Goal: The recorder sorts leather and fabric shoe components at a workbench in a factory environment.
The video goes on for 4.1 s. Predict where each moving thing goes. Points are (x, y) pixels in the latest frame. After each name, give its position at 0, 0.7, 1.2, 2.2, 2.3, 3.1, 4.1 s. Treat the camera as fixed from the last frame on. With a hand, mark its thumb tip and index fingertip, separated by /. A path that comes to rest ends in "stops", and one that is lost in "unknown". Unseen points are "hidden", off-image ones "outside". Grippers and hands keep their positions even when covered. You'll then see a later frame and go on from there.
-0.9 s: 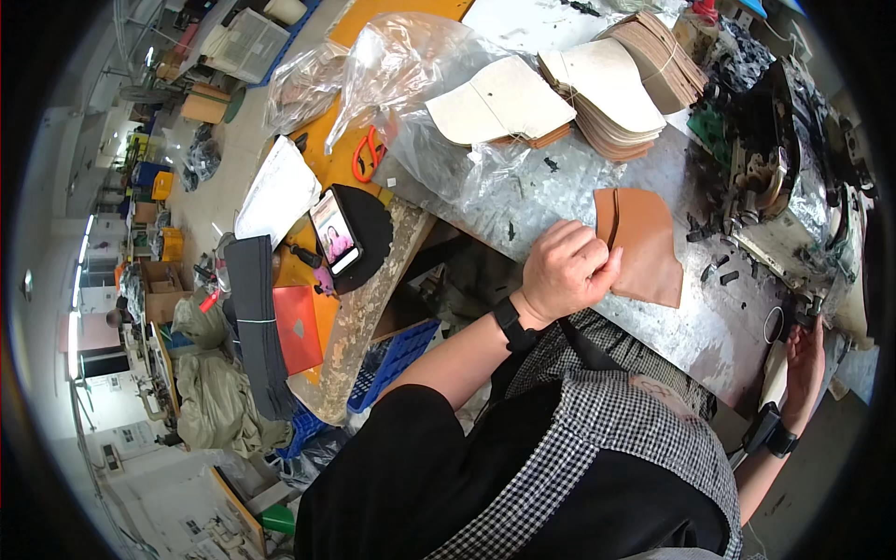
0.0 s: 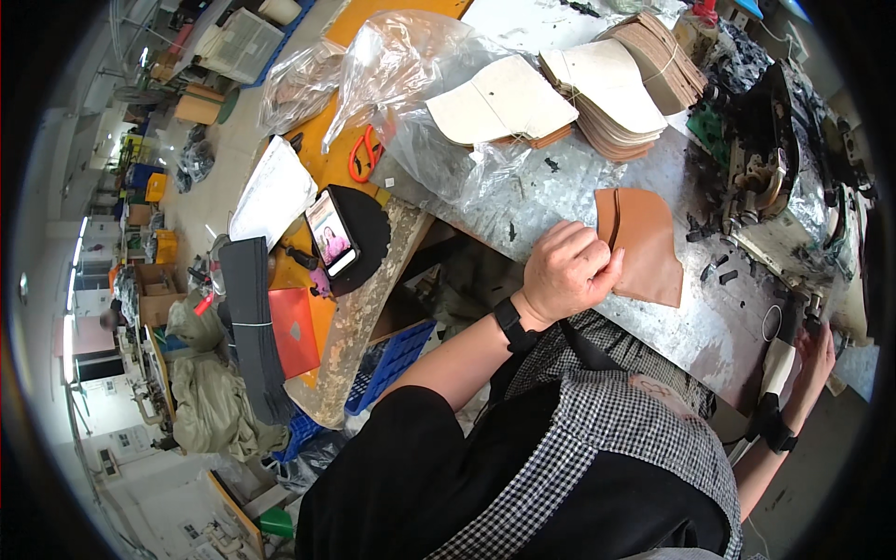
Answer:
metal machine adjustment knob: (812, 316) (813, 311) (808, 315) (802, 317) (800, 316) (797, 313) (790, 309)
left hand: (615, 252)/(593, 268) (615, 253)/(594, 269) (612, 253)/(590, 271) (583, 244)/(564, 266) (584, 243)/(565, 265) (578, 234)/(553, 254) (576, 233)/(552, 253)
right hand: (826, 324)/(819, 317) (807, 316)/(818, 312) (805, 314)/(823, 307) (809, 318)/(812, 319) (805, 322)/(808, 323) (802, 317)/(806, 317) (808, 300)/(793, 293)

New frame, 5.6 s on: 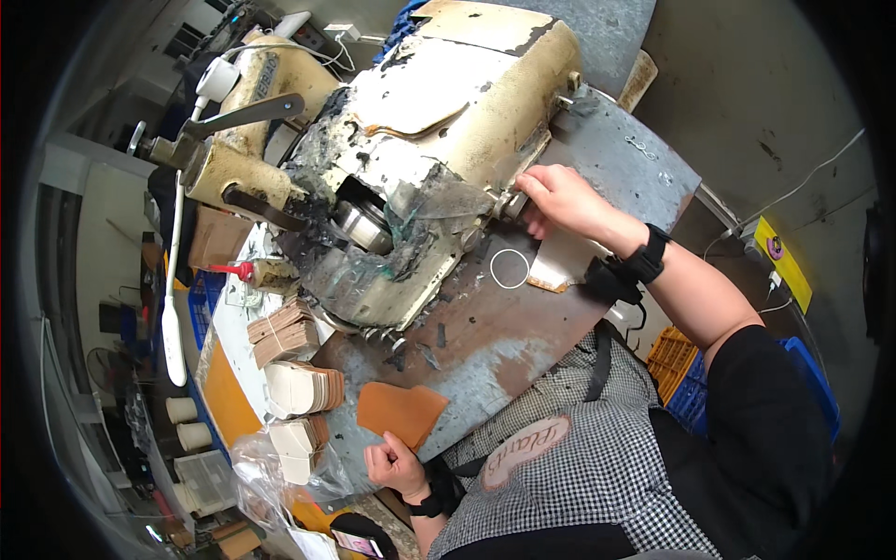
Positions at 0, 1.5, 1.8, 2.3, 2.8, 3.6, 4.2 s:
metal machine adjustment knob: (514, 206) (494, 144) (498, 139) (494, 134) (491, 138) (501, 138) (506, 128)
left hand: (385, 434)/(393, 454) outside outside outside unknown
right hand: (516, 187)/(521, 192) (491, 150)/(496, 131) (494, 143)/(497, 126) (490, 143)/(497, 119) (490, 146)/(499, 130) (502, 146)/(508, 129) (503, 139)/(510, 122)

